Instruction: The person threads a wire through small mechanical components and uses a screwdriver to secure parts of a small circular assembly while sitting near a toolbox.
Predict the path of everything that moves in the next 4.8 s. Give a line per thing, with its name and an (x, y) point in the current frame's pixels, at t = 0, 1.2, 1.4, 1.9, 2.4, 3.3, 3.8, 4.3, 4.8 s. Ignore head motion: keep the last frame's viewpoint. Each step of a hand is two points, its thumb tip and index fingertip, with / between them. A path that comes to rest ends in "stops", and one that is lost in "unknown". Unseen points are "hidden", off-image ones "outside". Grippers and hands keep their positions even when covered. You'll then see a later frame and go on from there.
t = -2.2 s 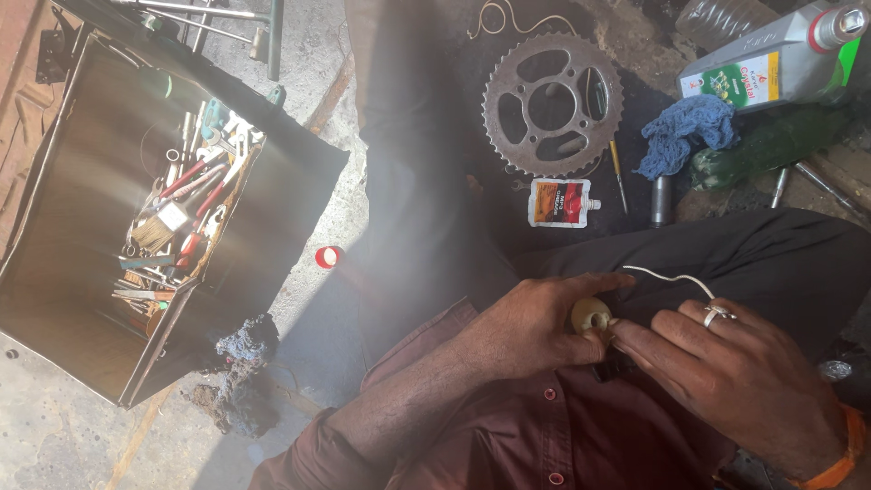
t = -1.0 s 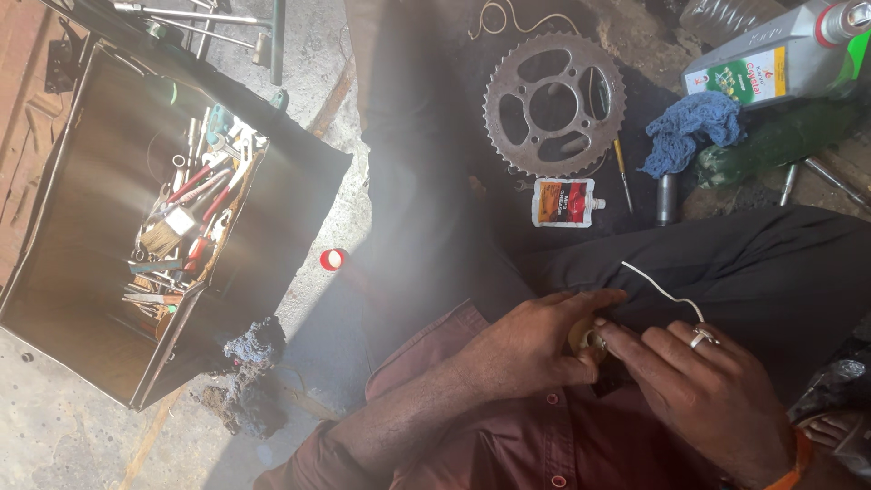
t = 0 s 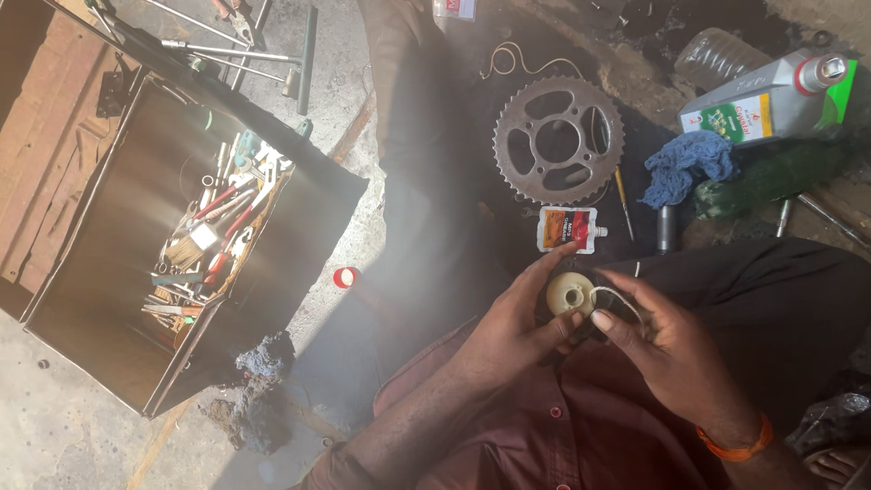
black housing with cream pulley and white cord: (574, 298) (521, 296) (525, 292) (556, 294) (572, 296) (580, 291) stops
left hand: (574, 322)/(569, 249) (517, 281)/(515, 269) (520, 273)/(523, 268) (542, 262)/(548, 262) (551, 255)/(568, 259) (545, 246)/(575, 251) (552, 254)/(575, 252) stops
right hand: (602, 318)/(595, 281) (598, 165)/(604, 158) (596, 173)/(599, 157) (661, 192)/(662, 188) (732, 201)/(700, 202) (677, 286)/(656, 278) (602, 299)/(603, 289) (599, 293)/(605, 282) (605, 295)/(615, 283)

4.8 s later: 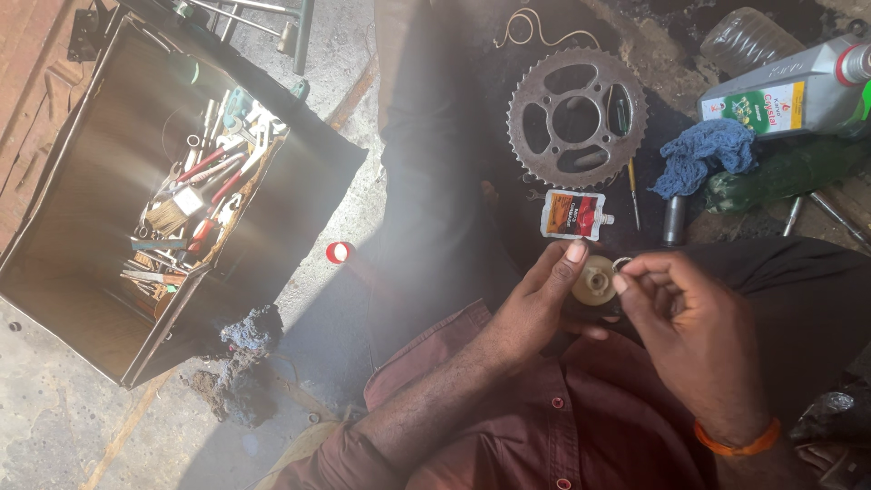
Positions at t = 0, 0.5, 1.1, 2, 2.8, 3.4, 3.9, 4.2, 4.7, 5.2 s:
black housing with cream pulley and white cord: (596, 284) (552, 276) (534, 280) (574, 270) (574, 270) (570, 268) (564, 275) (545, 268) (532, 259) (548, 268)
yellow-shaft screwdriver with green handle: (631, 171) (631, 171) (631, 171) (631, 171) (631, 171) (631, 171) (631, 171) (631, 171) (660, 132) (697, 298)
small silver screw: hidden hidden hidden (600, 286) (580, 273) (577, 270) (564, 275) (543, 268) (532, 261) (549, 270)
left hand: (571, 246)/(591, 249) (521, 234)/(547, 243) (505, 240)/(533, 253) (574, 280)/(559, 231) (578, 293)/(556, 238) (580, 294)/(558, 229) (567, 291)/(548, 243) (556, 275)/(534, 243) (543, 267)/(524, 235) (559, 277)/(540, 241)
right hand: (618, 289)/(629, 278) (749, 300)/(795, 282) (580, 176)/(582, 167) (613, 292)/(604, 281) (589, 284)/(589, 266) (583, 283)/(593, 266) (624, 268)/(631, 255) (650, 225)/(658, 211) (657, 138)/(662, 133) (719, 340)/(722, 319)

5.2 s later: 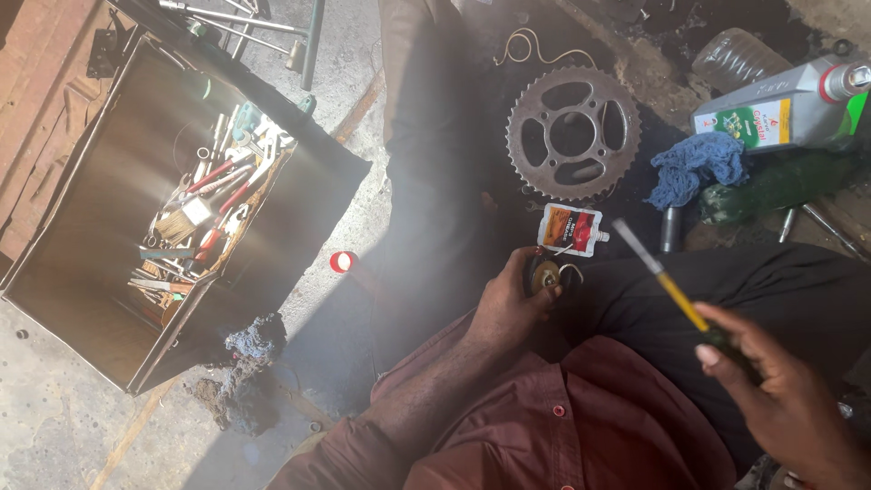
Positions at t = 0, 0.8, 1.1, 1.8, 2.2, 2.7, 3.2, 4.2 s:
black housing with cream pulley and white cord: (547, 279) (546, 282) (542, 283) (546, 286) (543, 282) (545, 280) (540, 282) (581, 177)
yellow-shaft screwdriver with green handle: (689, 309) (639, 352) (633, 347) (639, 363) (640, 363) (637, 358) (632, 343) (684, 292)
left hand: (558, 288)/(540, 253) (555, 290)/(538, 256) (548, 292)/(533, 257) (550, 293)/(541, 256) (547, 289)/(538, 256) (547, 292)/(539, 259) (546, 293)/(533, 263) (587, 186)/(578, 150)
right hand: (713, 351)/(717, 331) (670, 403)/(669, 363) (682, 394)/(654, 355) (654, 375)/(653, 376) (659, 359)/(651, 374) (640, 388)/(646, 369) (659, 397)/(659, 353) (695, 266)/(652, 277)

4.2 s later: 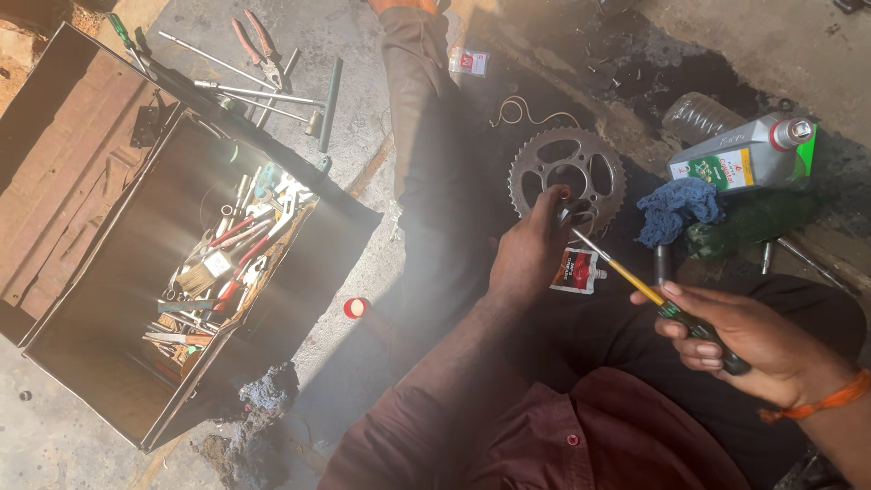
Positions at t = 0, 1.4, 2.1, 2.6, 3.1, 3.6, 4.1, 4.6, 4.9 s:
black housing with cream pulley and white cord: (566, 215) (560, 199) (558, 197) (556, 195) (554, 194) (551, 195) (551, 201) (535, 223) (552, 243)
yellow-shaft screwdriver with green handle: (656, 298) (656, 260) (635, 238) (633, 235) (630, 235) (638, 245) (619, 239) (640, 272) (651, 249)
left hand: (572, 222)/(561, 192) (568, 213)/(550, 182) (567, 205)/(547, 182) (566, 205)/(545, 182) (564, 203)/(544, 174) (562, 205)/(542, 179) (561, 213)/(543, 193) (544, 216)/(535, 210) (537, 220)/(556, 227)
right hand: (673, 286)/(638, 300) (660, 269)/(663, 265) (652, 288)/(661, 251) (653, 263)/(656, 239) (657, 277)/(651, 232) (652, 271)/(644, 231) (658, 285)/(627, 236) (644, 292)/(640, 287) (658, 269)/(635, 267)

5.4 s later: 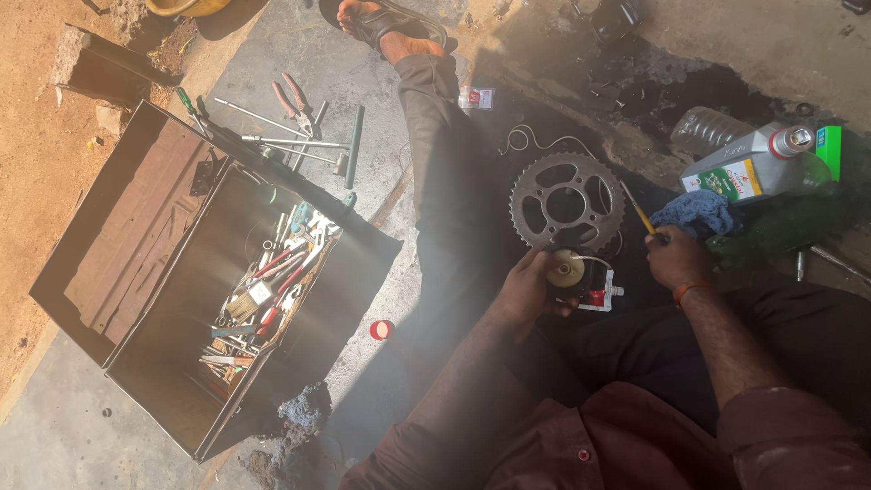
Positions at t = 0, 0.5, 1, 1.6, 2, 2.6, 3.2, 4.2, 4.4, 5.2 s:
black housing with cream pulley and white cord: (568, 272) (585, 277) (595, 274) (598, 284) (597, 297) (615, 296) (642, 308) (628, 316) (630, 319) (644, 311)
left hand: (548, 254)/(569, 251) (567, 247)/(589, 249) (593, 258)/(596, 241) (589, 262)/(598, 254) (586, 290)/(600, 279) (601, 297)/(612, 264) (636, 342)/(627, 269) (623, 313)/(611, 295) (627, 314)/(621, 297) (652, 337)/(631, 269)
right hand: (646, 238)/(654, 235) (631, 258)/(626, 238) (624, 273)/(612, 282) (615, 315)/(602, 286) (618, 329)/(614, 299) (621, 332)/(631, 343) (643, 322)/(639, 311) (628, 361)/(637, 356) (636, 343)/(627, 354) (648, 307)/(640, 321)

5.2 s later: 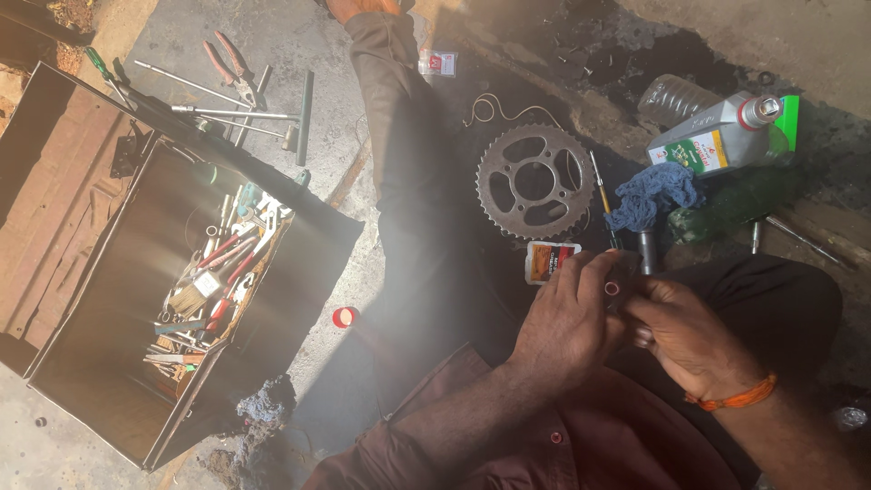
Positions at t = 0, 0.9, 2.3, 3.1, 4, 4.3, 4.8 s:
black housing with cream pulley and white cord: (618, 293) (600, 304) (597, 289) (608, 294) (597, 310) (597, 305) (596, 300)
left hand: (628, 321)/(605, 252) (607, 300)/(595, 288) (596, 287)/(598, 272) (601, 317)/(595, 260) (603, 306)/(592, 288) (605, 292)/(603, 281) (586, 286)/(590, 281)
right hand: (620, 288)/(612, 302) (616, 340)/(611, 337) (614, 322)/(603, 329) (623, 302)/(611, 304) (598, 346)/(608, 340) (607, 344)/(601, 323) (610, 326)/(619, 310)

